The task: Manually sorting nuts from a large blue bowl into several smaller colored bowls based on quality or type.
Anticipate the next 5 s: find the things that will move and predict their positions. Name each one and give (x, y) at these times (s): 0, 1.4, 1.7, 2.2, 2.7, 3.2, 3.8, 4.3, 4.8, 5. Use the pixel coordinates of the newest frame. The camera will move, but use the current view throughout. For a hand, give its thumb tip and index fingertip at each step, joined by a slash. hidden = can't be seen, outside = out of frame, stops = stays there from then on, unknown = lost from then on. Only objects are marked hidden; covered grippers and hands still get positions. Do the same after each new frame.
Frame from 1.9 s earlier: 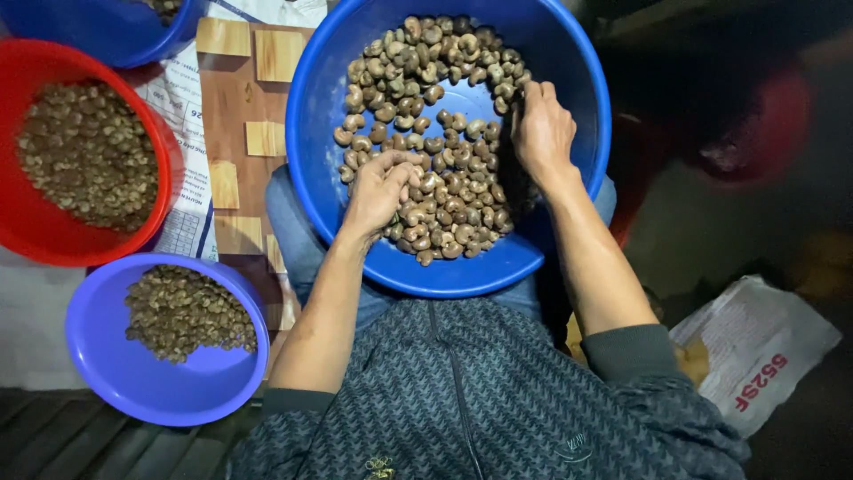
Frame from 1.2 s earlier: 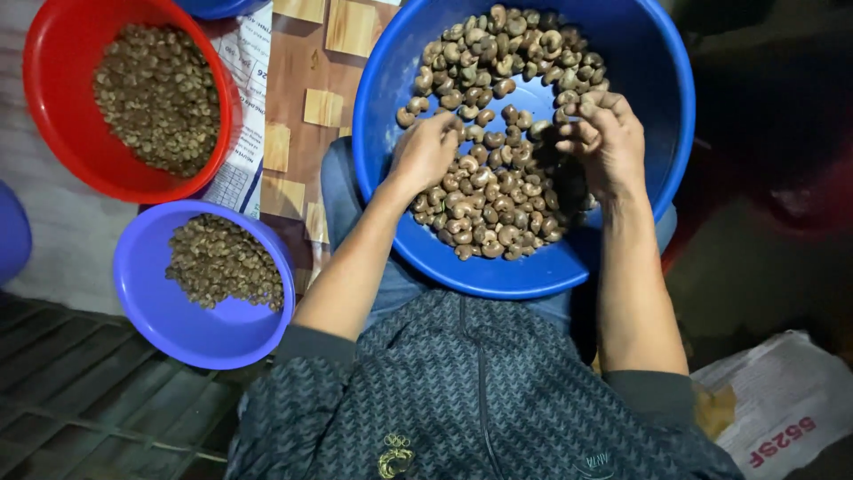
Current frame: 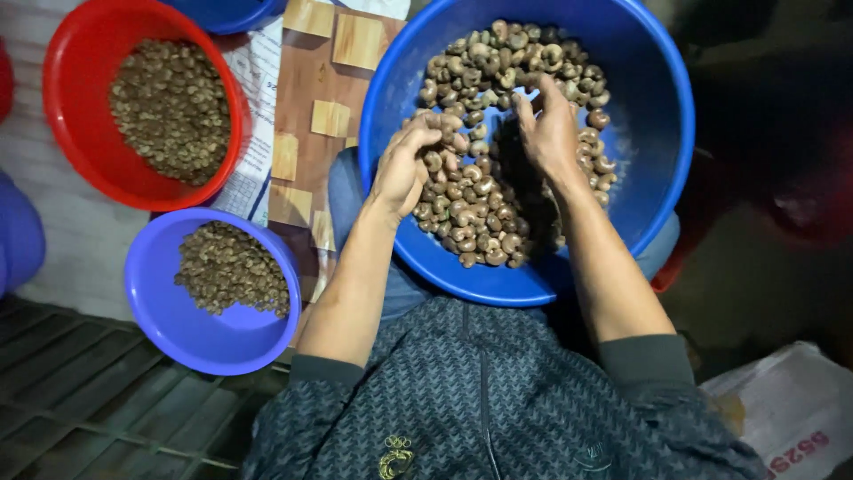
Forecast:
handful of cashew nuts: hidden hidden hidden hidden (549, 145) (523, 155) (519, 142) (515, 130) (551, 147) (541, 155)
left hand: (438, 129)/(455, 125) (482, 110)/(484, 125) (445, 119)/(456, 129) (470, 98)/(467, 105) (489, 79)/(478, 71) (466, 135)/(459, 137) (448, 158)/(451, 157) (455, 119)/(457, 110) (468, 117)/(464, 116) (473, 126)/(466, 120)
right hand: (517, 101)/(521, 85) (552, 95)/(548, 99) (529, 85)/(536, 77) (530, 85)/(534, 79) (568, 103)/(548, 117) (529, 117)/(520, 124) (494, 99)/(499, 90) (512, 93)/(505, 104) (573, 114)/(549, 115) (560, 110)/(543, 127)

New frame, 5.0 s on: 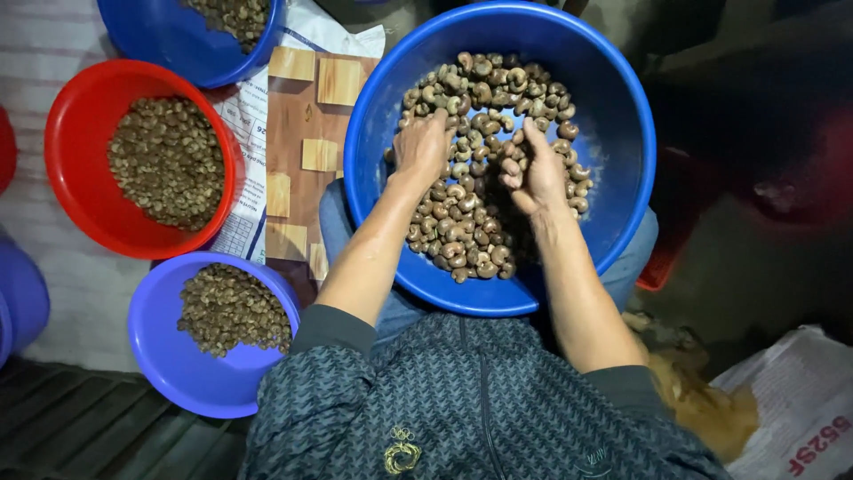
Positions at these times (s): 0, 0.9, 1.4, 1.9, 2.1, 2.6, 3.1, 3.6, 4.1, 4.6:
left hand: (451, 143)/(444, 139) (462, 138)/(458, 136) (402, 139)/(414, 145) (441, 114)/(440, 117) (457, 112)/(450, 105) (465, 120)/(457, 109) (466, 139)/(458, 126) (398, 139)/(416, 137) (425, 148)/(425, 146) (433, 124)/(432, 113)
right hand: (526, 120)/(513, 138) (501, 136)/(494, 137) (460, 138)/(473, 127) (521, 121)/(499, 136) (517, 122)/(504, 136) (507, 119)/(505, 121) (499, 95)/(495, 95) (451, 106)/(451, 102) (446, 112)/(450, 103) (478, 122)/(476, 118)

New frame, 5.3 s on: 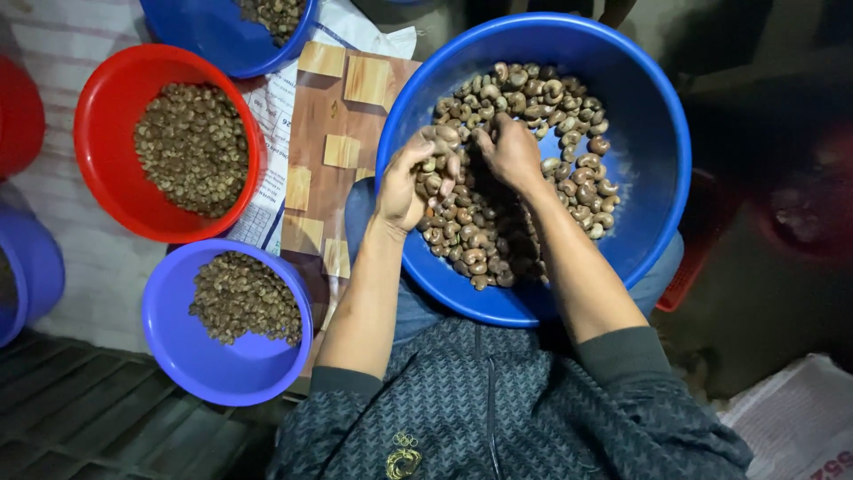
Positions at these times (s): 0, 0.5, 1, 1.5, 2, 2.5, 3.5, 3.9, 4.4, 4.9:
handful of cashew nuts: hidden (492, 204) (524, 237) (682, 262) (718, 285) hidden hidden hidden hidden hidden
left hand: (433, 138)/(450, 134) (517, 193)/(517, 189) (571, 242)/(572, 236) (533, 228)/(534, 219) (483, 234)/(481, 222) (495, 247)/(497, 231) (493, 181)/(496, 173) (498, 161)/(498, 150) (454, 137)/(456, 145) (489, 131)/(475, 132)
right hand: (479, 131)/(492, 132) (499, 168)/(477, 177) (525, 180)/(502, 175) (728, 237)/(694, 228) (772, 280)/(730, 257) (681, 213)/(682, 199) (577, 177)/(581, 166) (531, 150)/(536, 147) (502, 156)/(515, 140) (615, 134)/(591, 154)

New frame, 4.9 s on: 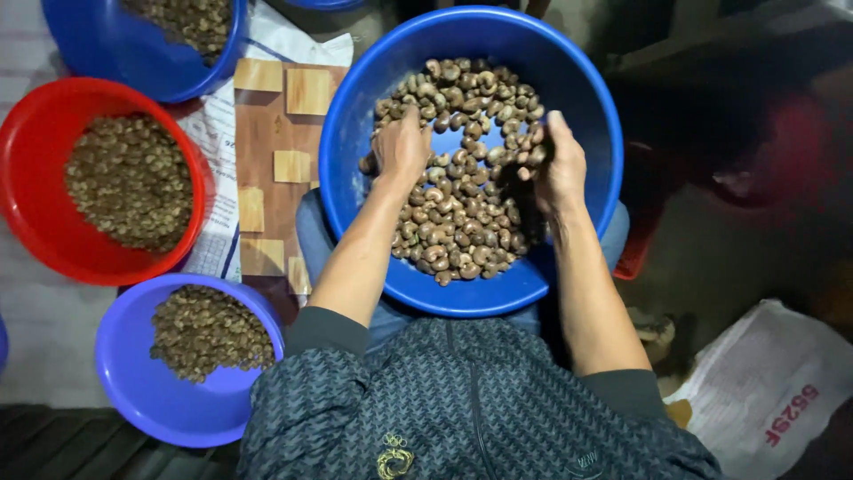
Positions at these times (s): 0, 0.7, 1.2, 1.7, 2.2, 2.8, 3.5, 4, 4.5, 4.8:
handful of cashew nuts: (533, 151) hidden hidden (515, 164) hidden hidden hidden hidden hidden hidden
left hand: (429, 127)/(417, 129) (407, 159)/(418, 162) (421, 170)/(425, 171) (416, 167)/(428, 169) (425, 163)/(435, 162) (443, 166)/(450, 159) (489, 174)/(493, 176) (468, 173)/(465, 174) (468, 166)/(462, 166) (478, 132)/(475, 136)
right hand: (546, 114)/(528, 135) (484, 136)/(486, 125) (489, 140)/(499, 125) (527, 125)/(509, 141) (516, 124)/(520, 116) (518, 116)/(519, 122) (533, 134)/(534, 131) (530, 104)/(537, 112) (523, 109)/(534, 103) (522, 114)/(530, 116)

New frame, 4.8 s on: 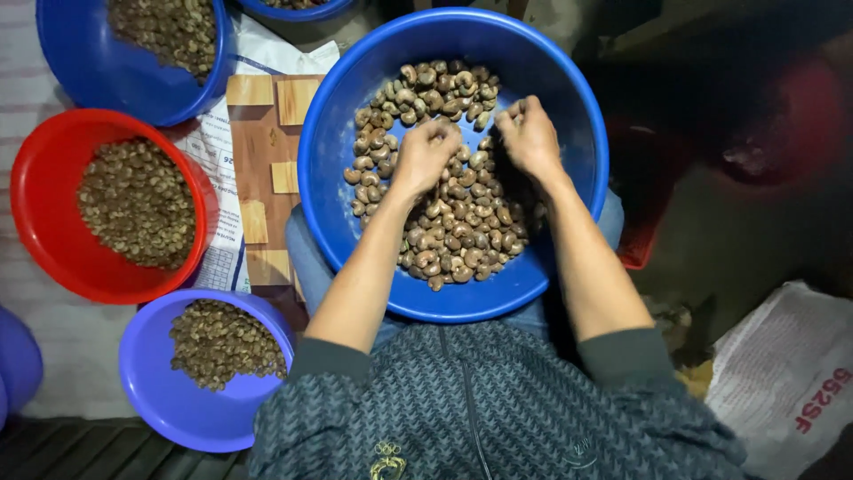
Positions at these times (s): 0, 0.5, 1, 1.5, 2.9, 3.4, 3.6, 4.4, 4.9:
handful of cashew nuts: hidden (520, 147) hidden hidden hidden hidden (475, 202) (515, 224) (670, 218)
left hand: (459, 136)/(457, 140) (478, 148)/(476, 146) (438, 115)/(438, 111) (465, 151)/(466, 150) (471, 137)/(464, 133) (431, 175)/(436, 170) (429, 185)/(429, 176) (485, 237)/(486, 220) (434, 251)/(428, 231)
right hand: (503, 114)/(513, 115) (517, 106)/(517, 121) (508, 119)/(506, 103) (489, 123)/(488, 110) (502, 119)/(508, 121) (482, 128)/(491, 122) (470, 163)/(465, 177) (526, 185)/(507, 191) (699, 202)/(682, 195)

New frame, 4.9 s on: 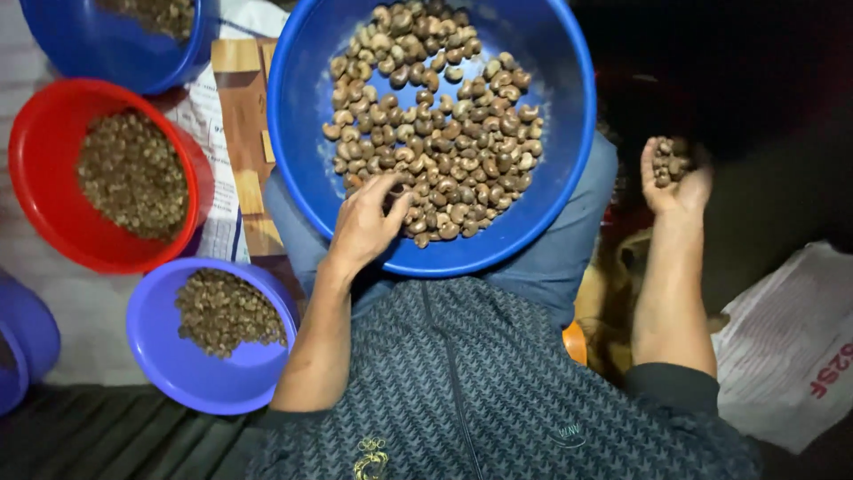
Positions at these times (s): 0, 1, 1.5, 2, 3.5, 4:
left hand: (410, 196)/(404, 176) (453, 211)/(451, 181) (415, 198)/(412, 174) (372, 100)/(374, 90) (351, 150)/(358, 134) (340, 119)/(348, 108)
right hand: (701, 142)/(684, 135) (455, 117)/(469, 68) (444, 78)/(455, 65) (485, 71)/(475, 65) (393, 96)/(358, 61) (385, 70)/(370, 58)

